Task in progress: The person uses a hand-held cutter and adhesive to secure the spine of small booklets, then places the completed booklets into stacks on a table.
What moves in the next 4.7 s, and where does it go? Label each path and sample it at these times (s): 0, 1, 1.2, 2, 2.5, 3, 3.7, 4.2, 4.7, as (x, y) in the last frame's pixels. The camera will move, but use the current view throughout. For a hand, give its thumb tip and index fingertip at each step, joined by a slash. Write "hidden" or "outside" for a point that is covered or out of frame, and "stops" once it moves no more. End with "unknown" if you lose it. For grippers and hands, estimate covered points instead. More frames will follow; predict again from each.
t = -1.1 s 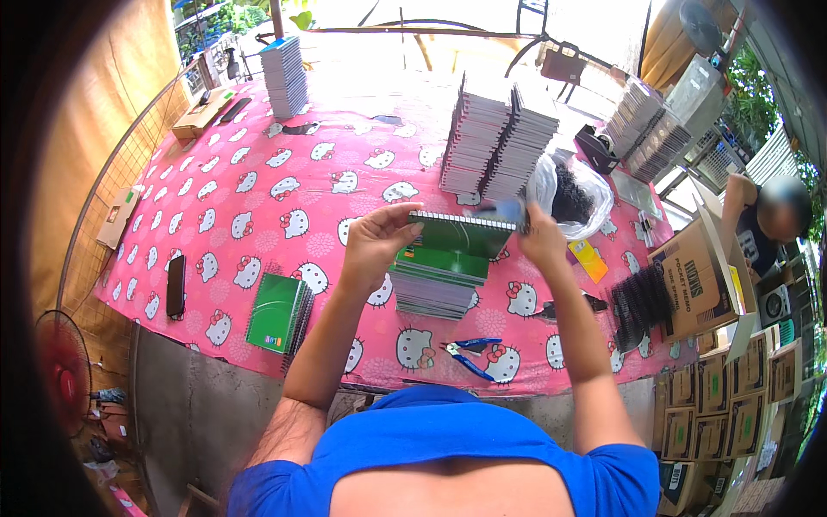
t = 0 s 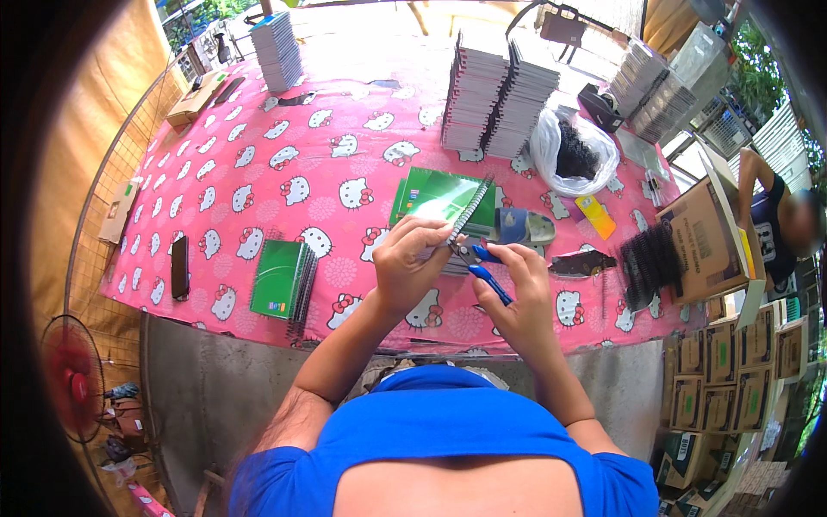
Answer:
green spiral notebook: (454, 207) (281, 285) (277, 274) stops
green spiral notebook: (424, 200) (424, 200) (424, 200) (478, 183) (473, 190) (473, 208) (468, 201) (465, 198) (477, 191)
blue-handled cutting pliers: (481, 265) (472, 312) stops
blue and grey slipper: (523, 227) (523, 227) (523, 227) (523, 227) (523, 227) (523, 227) (523, 227) (515, 221) (585, 158)
black spiral binding coil: hidden hidden (607, 267) (517, 191) (505, 191) hidden hidden hidden (537, 200)
left hand: (452, 240)/(448, 230) (305, 244)/(309, 214) (383, 171)/(389, 148) (473, 180)/(468, 169) (472, 181)/(464, 167) (447, 178)/(442, 165) (445, 177)/(435, 162) (450, 182)/(439, 159) (473, 190)/(465, 172)
right hand: (481, 277)/(494, 247) (592, 269)/(605, 266) (593, 263)/(601, 259) (514, 189)/(512, 170) (499, 192)/(498, 178) (469, 187)/(475, 173) (450, 166)/(453, 156) (513, 245)/(526, 220) (534, 182)/(534, 165)

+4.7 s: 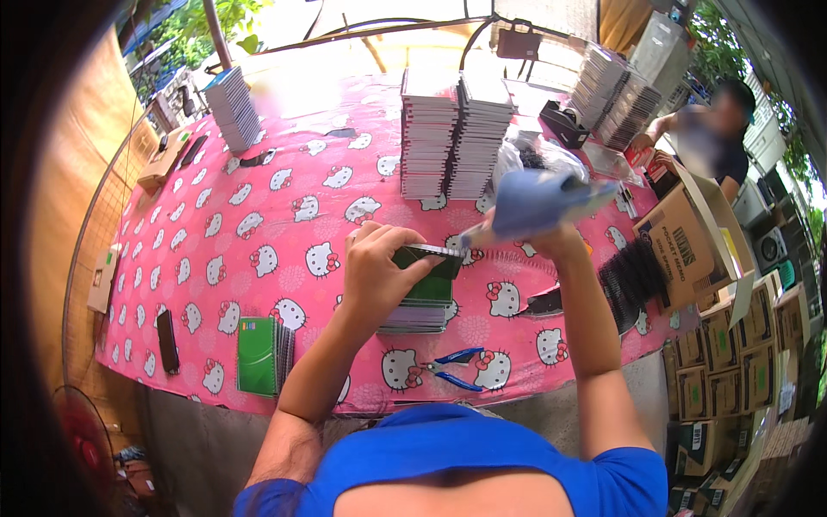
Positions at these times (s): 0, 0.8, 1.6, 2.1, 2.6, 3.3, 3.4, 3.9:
green spiral notebook: (429, 265) (414, 261) (420, 251) (414, 235) (407, 270) (258, 322) (256, 346) (261, 352)
blue-handled cutting pliers: (451, 367) (451, 367) (451, 367) (441, 369) (451, 330) (429, 373) (422, 376) hidden
blue and grey slipper: (543, 204) (441, 197) (486, 274) stops
black spiral binding coil: (498, 255) (458, 249) (411, 231) (413, 214) (426, 277) (231, 310) (232, 339) (279, 365)
left hand: (428, 258)/(417, 242) (376, 255)/(365, 228) (394, 245)/(387, 220) (387, 238)/(368, 232) (417, 309)/(407, 301) (232, 347)/(231, 353) (229, 366)/(229, 367) (226, 377)/(236, 360)
right hand: (495, 231)/(493, 213) (452, 220)/(442, 198) (418, 274)/(420, 241) (450, 372)/(455, 347) (456, 350)/(468, 314) (433, 373)/(435, 352) (417, 379)/(417, 357) (261, 295)/(270, 306)

